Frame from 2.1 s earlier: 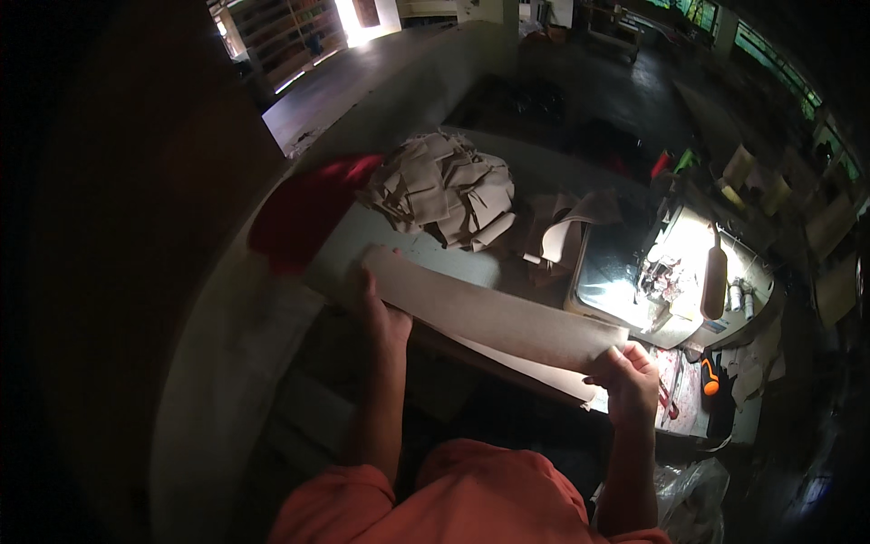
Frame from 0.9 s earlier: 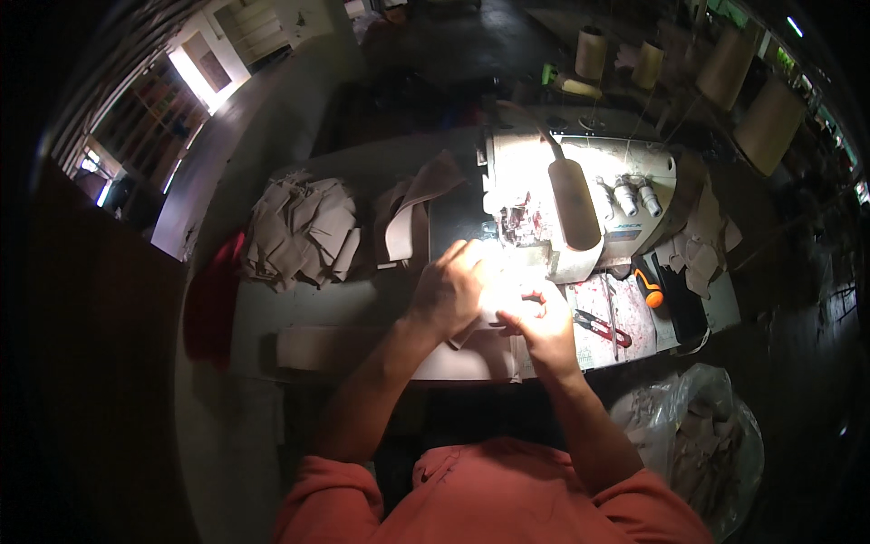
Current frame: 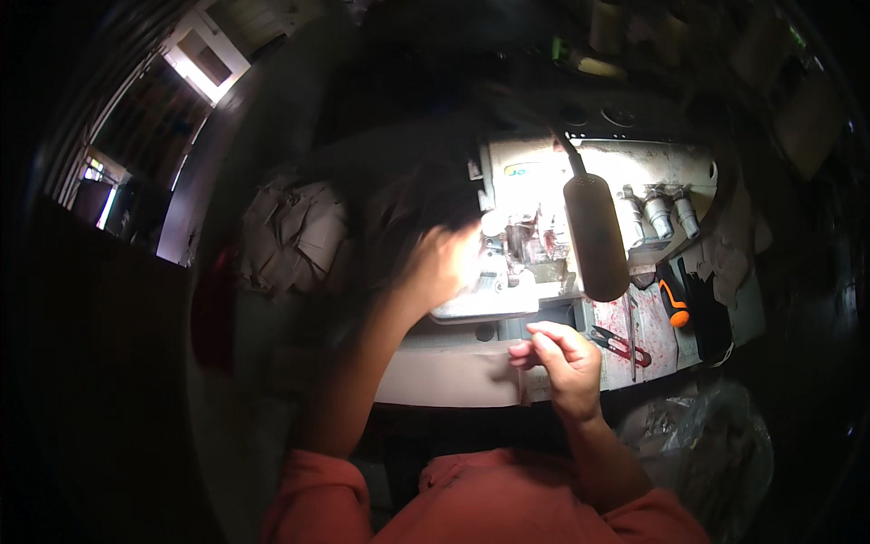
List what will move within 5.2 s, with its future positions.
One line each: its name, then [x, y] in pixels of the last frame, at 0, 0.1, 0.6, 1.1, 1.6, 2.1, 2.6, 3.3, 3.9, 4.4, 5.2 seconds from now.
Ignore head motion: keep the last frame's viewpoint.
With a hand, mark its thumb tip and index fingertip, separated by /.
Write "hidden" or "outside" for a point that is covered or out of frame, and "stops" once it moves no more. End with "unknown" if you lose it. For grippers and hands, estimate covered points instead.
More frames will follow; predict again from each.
beige fabric strip: [455, 252] [423, 209] [397, 214] [397, 214] [397, 214] [397, 214] [397, 214] [397, 214] hidden hidden hidden
beige fabric strip: [415, 374] [415, 374] [415, 374] [383, 372] [391, 374] [453, 392] [469, 376] [477, 323] [425, 226] [415, 228] [415, 228]
beige fabric strip: hidden hidden hidden hidden hidden [370, 377] [370, 377] [370, 377] [370, 377] [370, 377] [394, 358]
left hand: [470, 260]/[472, 236] [472, 234]/[472, 211] [508, 357]/[495, 348] [492, 380]/[485, 368] [288, 362]/[292, 329] [493, 383]/[490, 338] [490, 332]/[485, 332] [491, 283]/[494, 266] [438, 197]/[442, 169] [499, 356]/[489, 343] [301, 359]/[320, 330]
right hand: [539, 339]/[527, 327] [552, 347]/[540, 337] [576, 375]/[565, 363] [495, 373]/[510, 361] [505, 359]/[495, 363] [500, 397]/[486, 380] [506, 375]/[498, 359] [512, 324]/[504, 307] [519, 459]/[488, 443] outside [502, 347]/[505, 358]

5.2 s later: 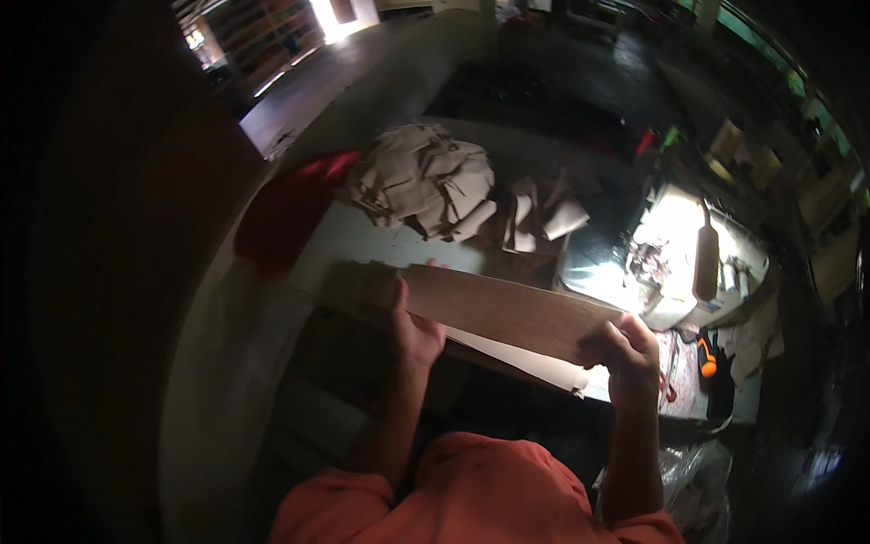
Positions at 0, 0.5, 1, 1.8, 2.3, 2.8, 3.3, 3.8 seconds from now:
beige fabric strip: [506, 310] [516, 333] [572, 351] [580, 311] [570, 239] [566, 223] [551, 197] [543, 192]
left hand: [399, 281]/[424, 266] [576, 378]/[584, 317] [589, 328]/[588, 329] [602, 276]/[608, 269] [587, 245]/[594, 231] [573, 293]/[581, 284] [589, 228]/[584, 220] [576, 196]/[578, 181]
right hand: [608, 325]/[605, 336] [594, 342]/[580, 344] [591, 365]/[585, 355] [606, 319]/[602, 308] [613, 343]/[607, 330] [618, 372]/[611, 362] [616, 296]/[613, 282] [622, 284]/[619, 267]

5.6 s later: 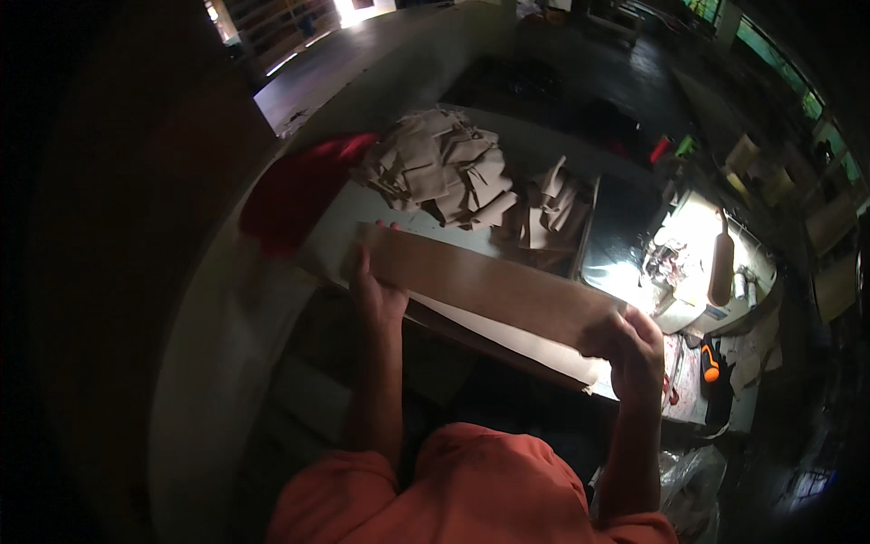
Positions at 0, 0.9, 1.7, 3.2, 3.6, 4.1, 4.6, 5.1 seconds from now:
beige fabric strip: [489, 287] [570, 342] [588, 315] [602, 296] [570, 248] [580, 203] stops
beige fabric strip: hidden [541, 328] [541, 328] [541, 328] [541, 328] [505, 318] [498, 306] [546, 326]
left hand: [363, 244]/[385, 226] [614, 322]/[610, 316] [605, 295]/[610, 289] [616, 280]/[626, 274] [592, 253]/[597, 239] [566, 424]/[566, 421] [364, 238]/[374, 218] [596, 385]/[609, 330]
right hand: [615, 317]/[609, 319] [607, 344]/[609, 339] [612, 328]/[606, 327] [618, 314]/[614, 300] [630, 343]/[624, 334] [594, 341]/[599, 343] [614, 347]/[606, 348] [606, 350]/[597, 344]

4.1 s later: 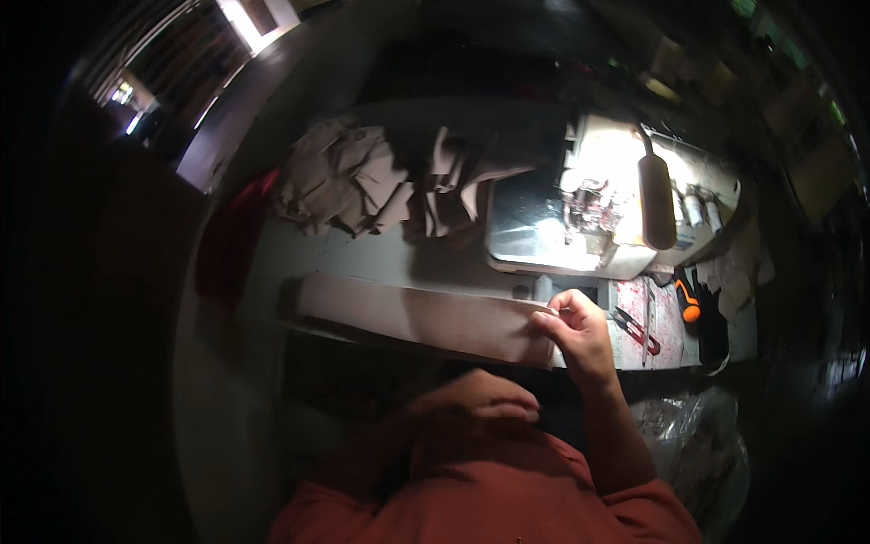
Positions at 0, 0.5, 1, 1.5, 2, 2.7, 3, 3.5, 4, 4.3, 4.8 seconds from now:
beige fabric strip: [428, 320] [425, 305] [471, 319] [518, 331] [542, 284] [510, 220] [471, 185] [467, 174] stops
beige fabric strip: hidden hidden [446, 321] [446, 321] [446, 321] [446, 321] [446, 321] [446, 321] [440, 304] [451, 310] [512, 329]
left hand: [525, 415]/[530, 409] [282, 274]/[291, 249] [550, 368]/[549, 305] [540, 294]/[532, 292] [540, 266]/[552, 255] [521, 219]/[527, 202] [493, 140]/[495, 125] [540, 317]/[534, 313] [320, 288]/[348, 263] [441, 303]/[432, 255] [544, 314]/[544, 295]
right hand: [539, 318]/[546, 318] [567, 317]/[559, 320] [551, 328]/[540, 323] [541, 342]/[537, 330] [561, 303]/[560, 287] [576, 298]/[568, 283] [592, 326]/[583, 314] [587, 340]/[585, 327] [557, 306]/[550, 305] [544, 304]/[529, 307] [545, 333]/[541, 320]

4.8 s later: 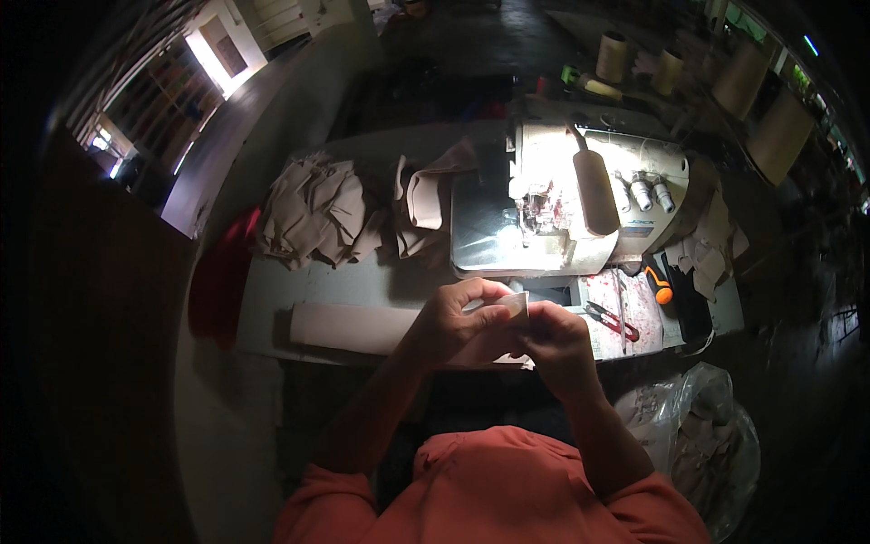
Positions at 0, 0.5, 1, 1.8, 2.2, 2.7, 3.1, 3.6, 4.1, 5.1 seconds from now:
beige fabric strip: [483, 333] [498, 288] [495, 274] [432, 201] [432, 201] [432, 201] [432, 201] [432, 201] [432, 201] hidden
beige fabric strip: [381, 329] [381, 329] [381, 329] [381, 329] [381, 329] [431, 312] [440, 328] [485, 328] [497, 288] [485, 254]
left hand: [508, 313]/[508, 298] [508, 259]/[510, 249] [512, 242]/[511, 236] [476, 267]/[470, 251] [511, 322]/[508, 317] [305, 317]/[325, 291] [513, 353]/[490, 294] [497, 302]/[493, 304] [518, 257]/[513, 248] [494, 249]/[500, 226]
right hand: [512, 332]/[507, 320] [523, 291]/[520, 278] [524, 281]/[517, 270] [573, 330]/[564, 323] [562, 331]/[554, 322] [525, 305]/[520, 308] [516, 313]/[503, 317] [510, 335]/[505, 320] [524, 292]/[518, 297] [525, 288]/[515, 275]

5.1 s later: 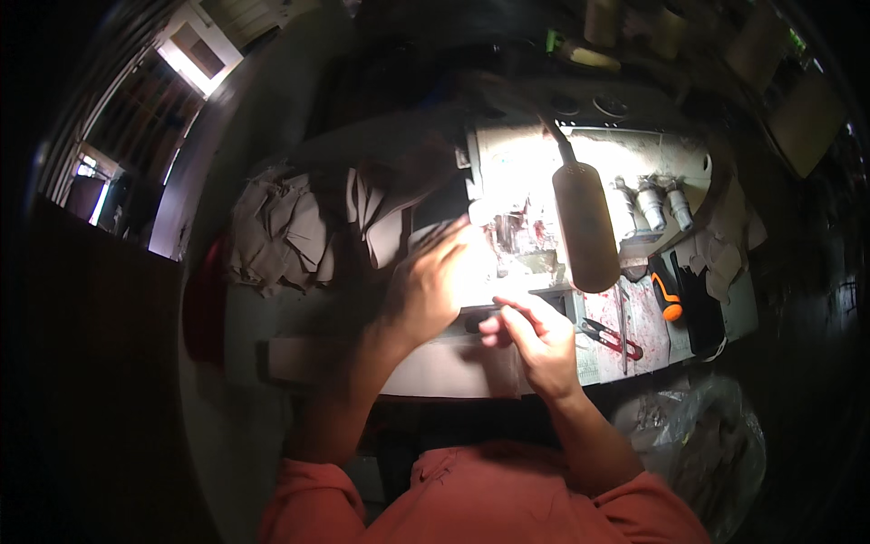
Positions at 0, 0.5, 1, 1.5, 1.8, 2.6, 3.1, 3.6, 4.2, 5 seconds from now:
beige fabric strip: [459, 272] [394, 219] stops
beige fabric strip: [408, 369] [408, 369] [408, 369] [379, 363] [382, 366] [367, 374] [436, 392] [440, 371] [431, 367] [478, 307]
left hand: [467, 271]/[472, 243] [439, 277]/[432, 258] [498, 349]/[499, 343] [489, 335]/[487, 338] [471, 329]/[476, 317] [241, 351]/[246, 310] [449, 408]/[435, 304] [446, 354]/[446, 349] [428, 341]/[435, 334] [477, 287]/[483, 277]
right hand: [506, 316]/[494, 299] [569, 352]/[557, 339] [520, 362]/[525, 345] [576, 316]/[570, 321] [508, 353]/[522, 350] [510, 352]/[505, 347] [473, 392]/[464, 372] [469, 385]/[465, 356] [462, 381]/[460, 362] [503, 336]/[497, 321]

